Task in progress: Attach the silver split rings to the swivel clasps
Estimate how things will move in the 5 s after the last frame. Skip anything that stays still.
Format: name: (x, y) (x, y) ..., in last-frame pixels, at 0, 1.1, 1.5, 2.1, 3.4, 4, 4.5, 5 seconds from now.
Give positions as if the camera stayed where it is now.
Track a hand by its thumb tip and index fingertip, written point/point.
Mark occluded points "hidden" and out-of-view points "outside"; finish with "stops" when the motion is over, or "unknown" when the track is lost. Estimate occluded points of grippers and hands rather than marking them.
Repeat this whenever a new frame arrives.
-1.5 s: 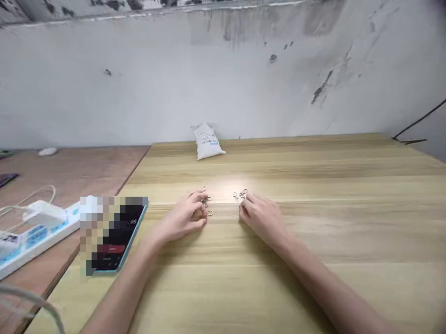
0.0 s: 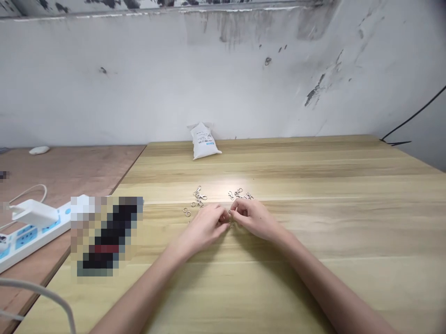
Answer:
silver swivel clasp: (231, 214) (230, 208) (225, 208) (225, 208) (217, 213) (198, 191) hidden hidden
silver split ring: (229, 220) (231, 220) (220, 211) (222, 211) (214, 213) (196, 192) hidden hidden
silver swivel clasp: hidden hidden hidden hidden hidden (229, 194) (226, 203) (225, 205)
left hand: (228, 224)/(225, 227) (230, 221)/(227, 226) (217, 210)/(215, 216) (220, 211)/(218, 215) (217, 208)/(213, 216) (194, 191)/(196, 190) (201, 207)/(203, 208) (201, 206)/(200, 208)
right hand: (234, 213)/(233, 218) (232, 207)/(233, 212) (228, 207)/(229, 211) (230, 206)/(227, 205) (223, 214)/(219, 219) (234, 198)/(233, 198) (230, 200)/(229, 204) (228, 202)/(229, 207)

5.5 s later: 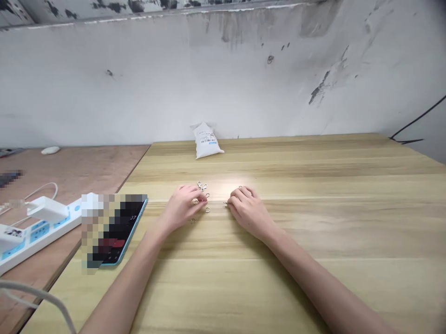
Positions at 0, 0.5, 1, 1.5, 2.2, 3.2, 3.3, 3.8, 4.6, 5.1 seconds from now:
silver swivel clasp: (226, 205) (226, 205) (224, 206) (223, 209) (227, 208) (222, 211) (221, 214) (227, 204) (224, 206) (206, 190)
silver split ring: hidden (207, 200) (210, 199) (213, 204) (225, 208) (222, 206) (222, 206) (225, 205) (222, 206) (206, 193)
left hand: (205, 200)/(204, 204) (206, 199)/(205, 202) (208, 200)/(210, 200) (211, 204)/(210, 208) (224, 213)/(224, 216) (220, 206)/(218, 210) (220, 205)/(219, 209) (223, 206)/(223, 210) (221, 205)/(222, 208) (205, 192)/(206, 194)
right hand: (231, 201)/(231, 205) (230, 202)/(230, 207) (229, 205)/(229, 209) (229, 207)/(229, 211) (229, 207)/(229, 211) (224, 209)/(230, 203) (221, 209)/(228, 206) (227, 204)/(226, 207) (227, 207)/(222, 209) (251, 188)/(248, 192)

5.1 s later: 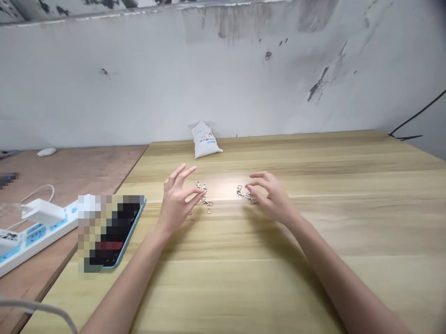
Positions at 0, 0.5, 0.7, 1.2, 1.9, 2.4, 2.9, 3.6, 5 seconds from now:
silver swivel clasp: (240, 191) (240, 191) (235, 198) (233, 209) (223, 214) (222, 205) (218, 212) (225, 201) (221, 212)
silver split ring: (209, 212) (209, 212) (208, 214) (212, 213) (215, 207) (217, 206) (217, 214) (222, 203) (219, 213)
left hand: (203, 192)/(204, 194) (201, 203)/(202, 203) (207, 213)/(208, 214) (211, 209)/(211, 212) (213, 207)/(213, 209) (215, 207)/(214, 209) (218, 215)/(218, 214) (220, 206)/(220, 209) (218, 214)/(218, 218)
right hand: (250, 187)/(246, 191) (241, 193)/(243, 200) (240, 197)/(242, 205) (238, 200)/(235, 205) (229, 208)/(231, 214) (229, 205)/(229, 210) (226, 212)/(216, 211) (233, 200)/(228, 203) (228, 209)/(224, 213)

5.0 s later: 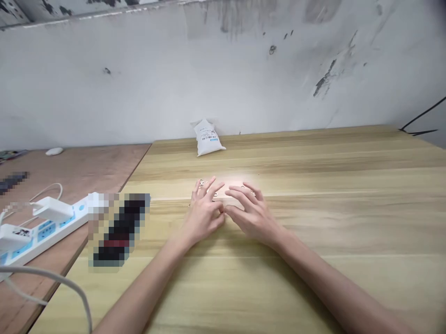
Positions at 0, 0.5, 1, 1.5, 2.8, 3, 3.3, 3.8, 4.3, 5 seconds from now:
silver swivel clasp: (225, 210) (230, 200) (229, 201) (227, 209) (231, 202) stops
silver split ring: (224, 211) (227, 202) (225, 202) (225, 210) (214, 197) (216, 200) (219, 202) (221, 203) stops
silver swivel clasp: hidden hidden hidden hidden (237, 192) (231, 199) (228, 201) stops
left hand: (222, 211)/(222, 215) (225, 204)/(226, 208) (223, 203)/(225, 204) (224, 212)/(225, 216) (212, 199)/(216, 200) (215, 201)/(217, 203) (218, 203)/(219, 207) (217, 202)/(218, 205) (219, 206)/(219, 209) (223, 203)/(223, 206)
right hand: (232, 206)/(229, 210) (236, 199)/(234, 201) (236, 201)/(233, 203) (236, 201)/(232, 205) (240, 193)/(239, 196) (236, 198)/(236, 201) (233, 201)/(233, 204) (231, 202)/(231, 204) (232, 206)/(232, 209) (235, 204)/(228, 204)

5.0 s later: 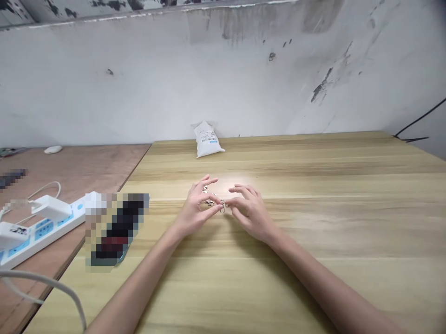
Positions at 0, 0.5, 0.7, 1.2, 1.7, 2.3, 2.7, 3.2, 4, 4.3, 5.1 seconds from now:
silver split ring: (222, 205) (225, 204) (225, 203) (223, 203) (222, 206) (208, 194) hidden hidden hidden hidden hidden
silver swivel clasp: (225, 205) (227, 203) (227, 203) (225, 204) (223, 206) (211, 194) hidden hidden hidden hidden hidden
silver split ring: hidden hidden hidden hidden hidden hidden (189, 206) (193, 206) (195, 205) (200, 199) (214, 199)
silver swivel clasp: hidden hidden hidden hidden hidden (251, 196) (249, 198) (246, 202) (240, 203) (240, 200) (229, 205)
left hand: (222, 205)/(221, 207) (224, 204)/(224, 205) (224, 203)/(223, 204) (222, 202)/(222, 204) (221, 206)/(219, 206) (209, 195)/(206, 198) (187, 207)/(185, 204) (192, 206)/(193, 209) (193, 204)/(195, 208) (198, 203)/(203, 204) (214, 201)/(214, 201)
right hand: (233, 206)/(226, 206) (226, 206)/(223, 203) (223, 206)/(223, 202) (227, 204)/(222, 206) (227, 204)/(223, 207) (250, 190)/(248, 192) (252, 198)/(251, 203) (251, 201)/(250, 208) (245, 202)/(243, 207) (245, 200)/(242, 205) (232, 211)/(231, 212)

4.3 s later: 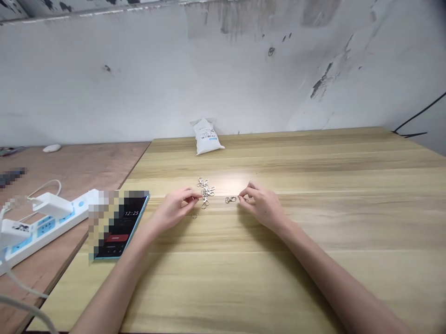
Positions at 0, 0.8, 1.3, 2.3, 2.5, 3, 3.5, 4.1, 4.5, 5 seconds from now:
silver split ring: (199, 197) (214, 196) (218, 202) (220, 208) (223, 207) (223, 208) (222, 211) (220, 215) hidden hidden
silver swivel clasp: (239, 197) (228, 201) (223, 203) (223, 205) (225, 203) (225, 208) (223, 211) (225, 215) hidden hidden
left hand: (198, 200)/(203, 201) (213, 198)/(214, 198) (216, 203)/(214, 206) (219, 207)/(215, 211) (222, 210)/(217, 213) (221, 207)/(219, 210) (222, 211)/(220, 207) (218, 212)/(215, 216) (204, 210)/(202, 208) (207, 201)/(206, 209)
right hand: (244, 197)/(242, 202) (231, 207)/(230, 209) (229, 203)/(225, 205) (227, 204)/(224, 206) (228, 201)/(226, 203) (223, 209)/(216, 210) (225, 210)/(221, 214) (231, 210)/(231, 219) (254, 186)/(252, 189) (254, 188)/(255, 197)

